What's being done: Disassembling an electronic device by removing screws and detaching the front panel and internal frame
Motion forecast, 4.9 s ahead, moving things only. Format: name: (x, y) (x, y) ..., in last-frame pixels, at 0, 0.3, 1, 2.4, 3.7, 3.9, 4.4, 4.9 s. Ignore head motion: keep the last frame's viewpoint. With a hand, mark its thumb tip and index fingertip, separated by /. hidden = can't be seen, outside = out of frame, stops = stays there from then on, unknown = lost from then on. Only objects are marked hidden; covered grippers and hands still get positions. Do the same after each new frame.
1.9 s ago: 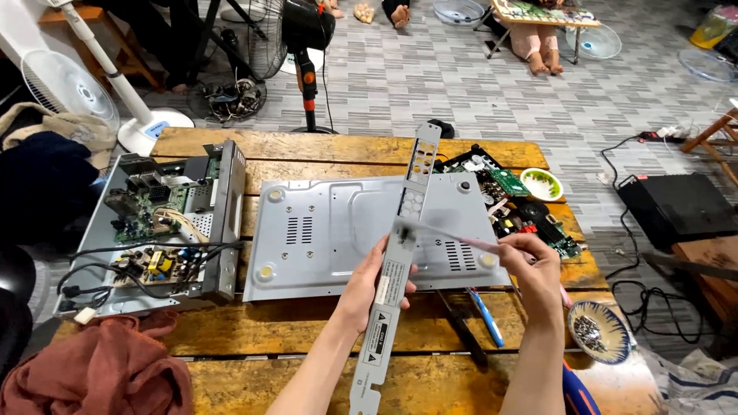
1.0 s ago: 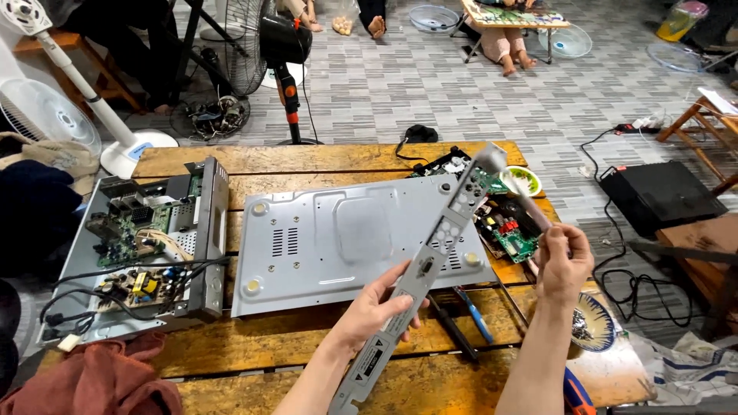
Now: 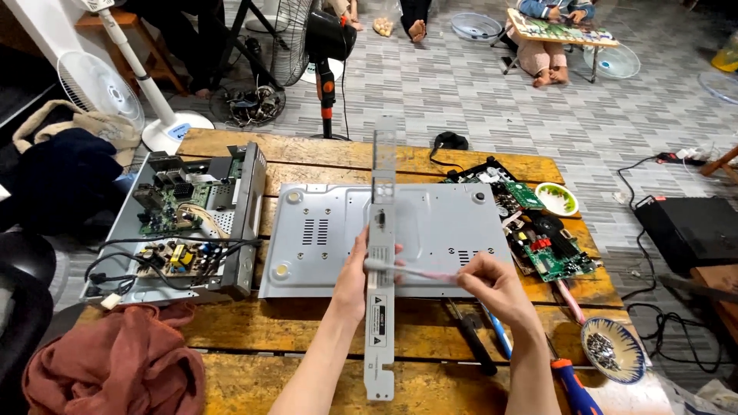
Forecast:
long gray perforated metal panel: (381, 248) (360, 243) (358, 243) (408, 262) (427, 271) (430, 273) (409, 274) (416, 275)
pink toothbrush: (427, 274) (430, 312) (451, 325) (485, 231) (510, 237) (540, 219) (533, 216) (489, 245)
left hand: (358, 234)/(376, 222) (342, 233)/(344, 215) (342, 234)/(347, 213) (395, 251)/(404, 231) (413, 273)/(428, 243) (425, 287)/(418, 238) (428, 288)/(414, 256) (402, 259)/(417, 243)
right hand: (459, 279)/(458, 275) (462, 304)/(463, 306) (492, 310)/(488, 312) (516, 251)/(514, 244) (537, 253)/(537, 259) (569, 250)/(574, 246) (572, 245)/(561, 240) (528, 256)/(516, 252)

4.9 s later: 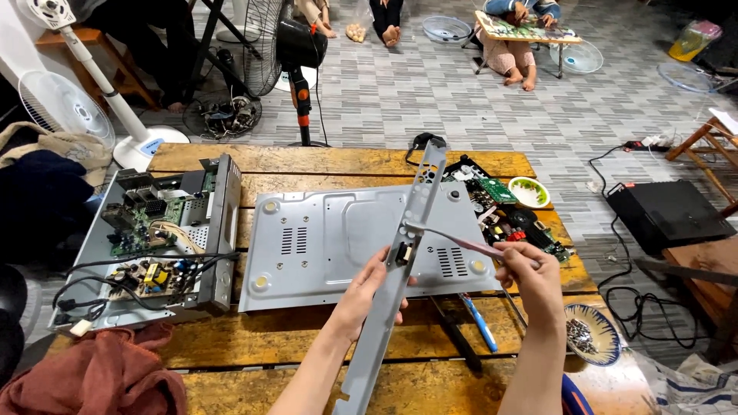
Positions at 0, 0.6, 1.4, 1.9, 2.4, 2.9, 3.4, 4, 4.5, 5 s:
long gray perforated metal panel: (397, 278) (407, 290) (366, 258) (358, 245) (333, 243) (323, 252) (286, 263) (286, 264) (284, 265) (296, 274)
pink toothbrush: (467, 243) (516, 209) (446, 244) (445, 262) (443, 258) (421, 253) (491, 227) (477, 222) (463, 231) (419, 251)
left hand: (382, 264)/(396, 246) (402, 276)/(411, 254) (350, 250)/(356, 230) (353, 252)/(357, 232) (344, 255)/(323, 231) (376, 267)/(344, 224) (346, 247)/(321, 229) (347, 249)/(320, 231) (348, 249)/(319, 232) (357, 255)/(333, 238)
right hand: (504, 251)/(493, 248) (535, 234)/(534, 226) (484, 257)/(478, 247) (479, 270)/(471, 255) (486, 263)/(481, 253) (459, 255)/(453, 250) (526, 235)/(525, 239) (510, 238)/(512, 240) (496, 237)/(498, 241) (454, 249)/(453, 256)

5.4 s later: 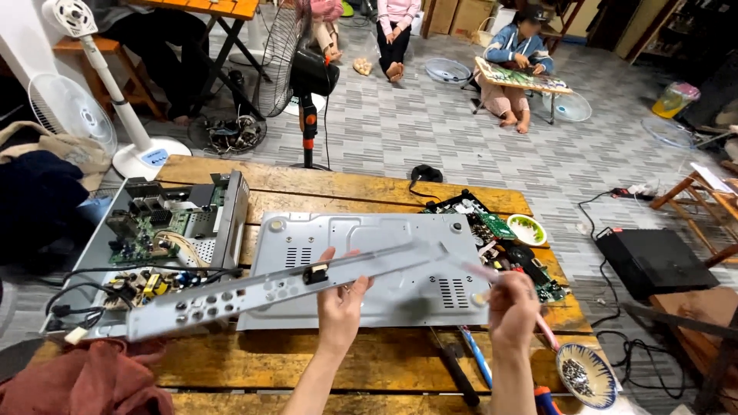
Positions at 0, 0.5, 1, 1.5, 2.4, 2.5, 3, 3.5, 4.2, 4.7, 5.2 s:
long gray perforated metal panel: (295, 282) (373, 297) (396, 310) (393, 320) (383, 309) stops
pink toothbrush: (479, 270) (448, 321) (460, 287) (487, 262) (500, 253) (511, 252) (509, 256) (466, 278) (502, 262) (508, 256) (515, 250)
left hand: (364, 280)/(337, 249) (374, 290)/(395, 313) (391, 287)/(420, 302) (394, 291)/(409, 337) (379, 294)/(397, 326) (384, 293)/(400, 319) (385, 296)/(409, 306) (384, 293)/(399, 328) (384, 293)/(402, 322) (386, 291)/(403, 322) (389, 292)/(407, 318)
right hand: (499, 282)/(504, 283) (478, 295)/(474, 300) (506, 275)/(501, 280) (521, 267)/(519, 270) (533, 264)/(532, 264) (545, 268)/(537, 266) (541, 269)/(540, 270) (509, 273)/(501, 271) (531, 267)/(521, 266) (541, 267)/(532, 266) (549, 269)/(545, 268)

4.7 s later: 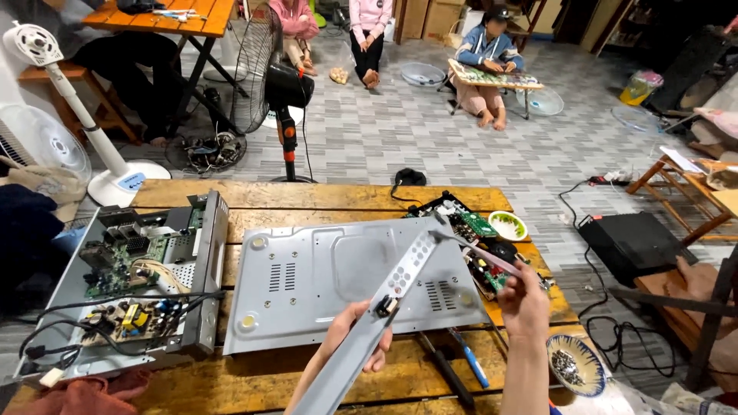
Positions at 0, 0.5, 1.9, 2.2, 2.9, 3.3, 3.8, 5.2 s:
long gray perforated metal panel: (371, 325) (372, 323) (290, 297) (277, 306) (307, 326) (309, 320) (310, 316) (301, 295)
pink toothbrush: (489, 257) (495, 250) (410, 285) (415, 283) (371, 326) (443, 270) (461, 261) (511, 255)
left hand: (372, 302)/(391, 333) (374, 303)/(394, 328) (346, 295)/(305, 269) (347, 293)/(309, 267) (368, 298)/(345, 275) (370, 297)/(351, 274) (367, 296)/(343, 273) (335, 293)/(327, 268)
right hand: (521, 265)/(513, 265) (529, 267)/(525, 266) (458, 287)/(444, 282) (459, 278)/(448, 278) (431, 313)/(416, 308) (487, 274)/(476, 272) (494, 271)/(488, 267) (544, 272)/(535, 269)

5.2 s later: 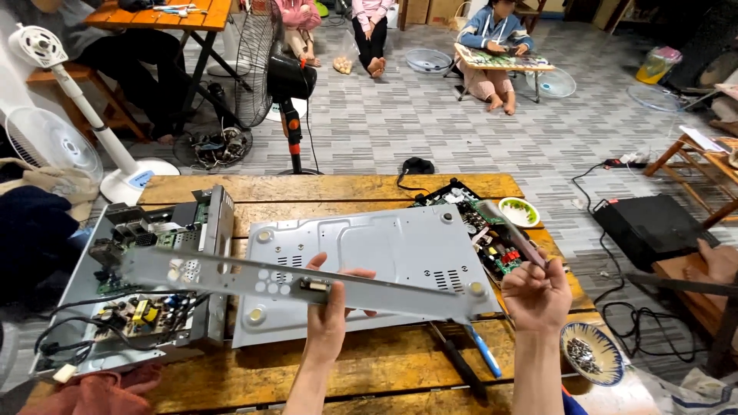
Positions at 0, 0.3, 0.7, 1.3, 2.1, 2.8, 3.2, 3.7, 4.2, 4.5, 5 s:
long gray perforated metal panel: (302, 285) (338, 300) (347, 306) (352, 303) (359, 304) (351, 292) (359, 287) (365, 292) (374, 294) (386, 299) (394, 302)
pink toothbrush: (519, 240) (462, 250) (452, 239) (430, 268) (497, 227) (431, 254) (412, 286) (423, 273) (430, 274) (467, 241) (475, 237)
left hand: (337, 282)/(329, 257) (299, 278)/(334, 251) (336, 270)/(369, 319) (347, 277)/(389, 272) (354, 276)/(393, 279) (344, 277)/(346, 270) (333, 271)/(355, 252) (346, 275)/(360, 255) (358, 278)/(372, 257) (378, 293)/(387, 264) (389, 300)/(396, 268)
right hand: (554, 256)/(544, 254) (503, 258)/(497, 259) (481, 258)/(463, 245) (467, 265)/(468, 270) (536, 252)/(524, 246) (430, 305)/(427, 301) (390, 335)/(411, 323) (450, 282)/(448, 288) (456, 286)/(450, 287) (486, 262)/(484, 262) (492, 259)/(489, 260)

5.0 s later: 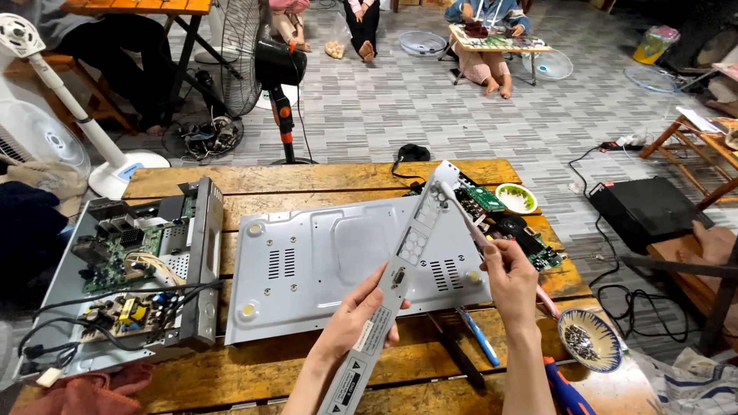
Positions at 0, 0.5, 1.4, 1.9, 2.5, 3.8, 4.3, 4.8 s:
long gray perforated metal panel: (387, 295) (360, 279) (305, 274) (343, 287) (368, 296) (363, 280) (359, 282) (371, 283)
pink toothbrush: (470, 226) (411, 266) (436, 309) (433, 260) (426, 264) (458, 230) (430, 260) (433, 252)
left hand: (383, 293)/(389, 260) (345, 271)/(351, 242) (285, 263)/(274, 237) (348, 273)/(335, 253) (357, 280)/(364, 255) (350, 269)/(372, 264) (354, 280)/(368, 266) (363, 282)/(381, 262)
right hand: (487, 248)/(485, 249) (435, 277)/(430, 280) (452, 301)/(434, 317) (456, 277)/(452, 265) (454, 277)/(452, 265) (485, 260)/(483, 245) (461, 272)/(455, 263) (462, 267)/(455, 258)

